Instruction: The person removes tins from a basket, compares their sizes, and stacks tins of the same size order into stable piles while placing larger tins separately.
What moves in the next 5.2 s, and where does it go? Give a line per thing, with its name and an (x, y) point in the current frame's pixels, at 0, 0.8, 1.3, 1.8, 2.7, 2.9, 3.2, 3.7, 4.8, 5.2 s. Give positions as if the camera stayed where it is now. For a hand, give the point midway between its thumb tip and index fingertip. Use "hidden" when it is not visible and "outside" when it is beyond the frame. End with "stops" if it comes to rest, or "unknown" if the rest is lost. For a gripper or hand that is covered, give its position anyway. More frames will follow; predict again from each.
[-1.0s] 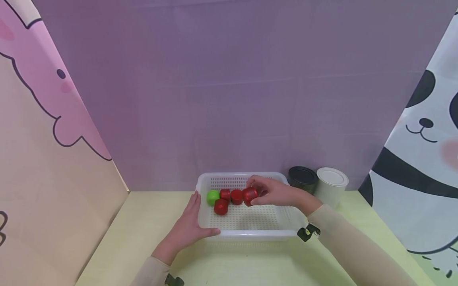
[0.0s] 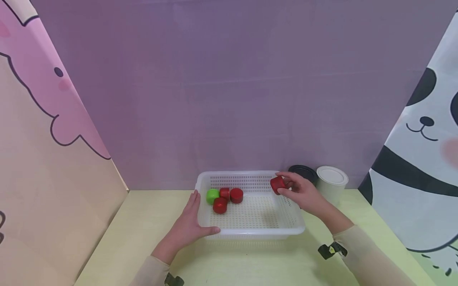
small red round tin: (279, 185) (299, 186) (308, 188) (314, 191) (314, 200) (313, 202) (312, 206) (311, 209) stops
right hand: (284, 182) (302, 181) (309, 184) (313, 188) (317, 198) (316, 200) (315, 203) (314, 206) stops

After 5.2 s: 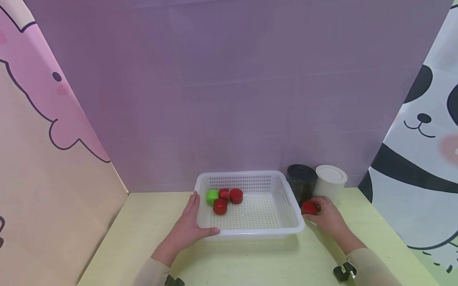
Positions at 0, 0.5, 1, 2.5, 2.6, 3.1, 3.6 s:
right hand: (313, 207) (314, 204) (317, 191) (260, 184) (257, 184) (246, 187) (241, 188)

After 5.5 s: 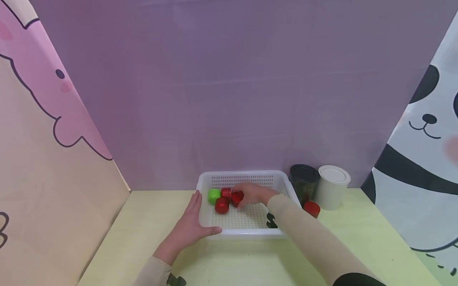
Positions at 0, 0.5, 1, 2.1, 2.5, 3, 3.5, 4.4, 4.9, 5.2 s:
small red round tin: (237, 199) (238, 198) (239, 193) (251, 183) (259, 181) (273, 178) (287, 180) (309, 185) (313, 190) (315, 192)
right hand: (243, 200) (244, 200) (244, 196) (257, 184) (264, 182) (277, 177) (291, 179) (311, 183) (315, 187) (316, 190)

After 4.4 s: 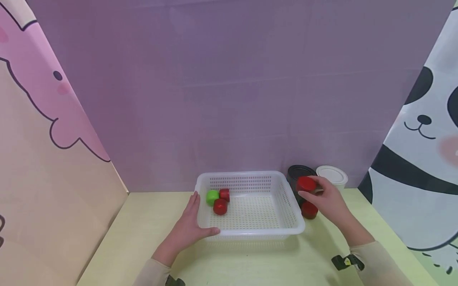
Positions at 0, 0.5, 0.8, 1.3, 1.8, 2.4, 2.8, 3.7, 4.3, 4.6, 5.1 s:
small red round tin: (306, 186) (311, 190) (312, 192) (313, 197) (313, 201) stops
right hand: (308, 184) (313, 188) (314, 190) (315, 195) (316, 200) (315, 202) (315, 202) (315, 202) (315, 200) (318, 196) (313, 188)

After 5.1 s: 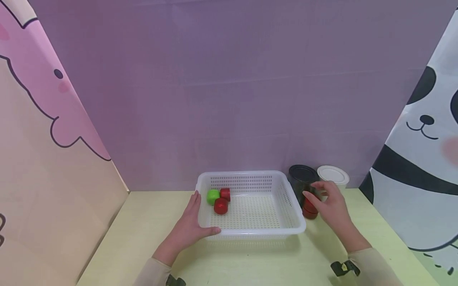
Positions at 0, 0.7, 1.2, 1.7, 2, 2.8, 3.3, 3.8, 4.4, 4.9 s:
right hand: (314, 187) (279, 182) (262, 185) (251, 186) (245, 187) (234, 193) (230, 200) (228, 203) (228, 206) (229, 208)

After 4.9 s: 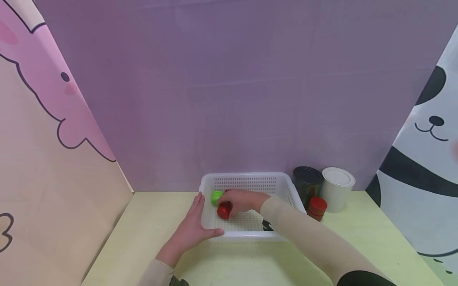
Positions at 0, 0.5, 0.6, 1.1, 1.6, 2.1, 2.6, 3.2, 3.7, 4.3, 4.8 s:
small red round tin: (225, 210) (225, 210) (225, 209) (228, 199) (235, 195) (247, 193) (256, 191) (268, 190) (278, 187) (290, 186) (301, 185)
right hand: (232, 210) (234, 211) (233, 210) (234, 200) (243, 197) (254, 194) (261, 192) (272, 189) (282, 183) (294, 183) (305, 182)

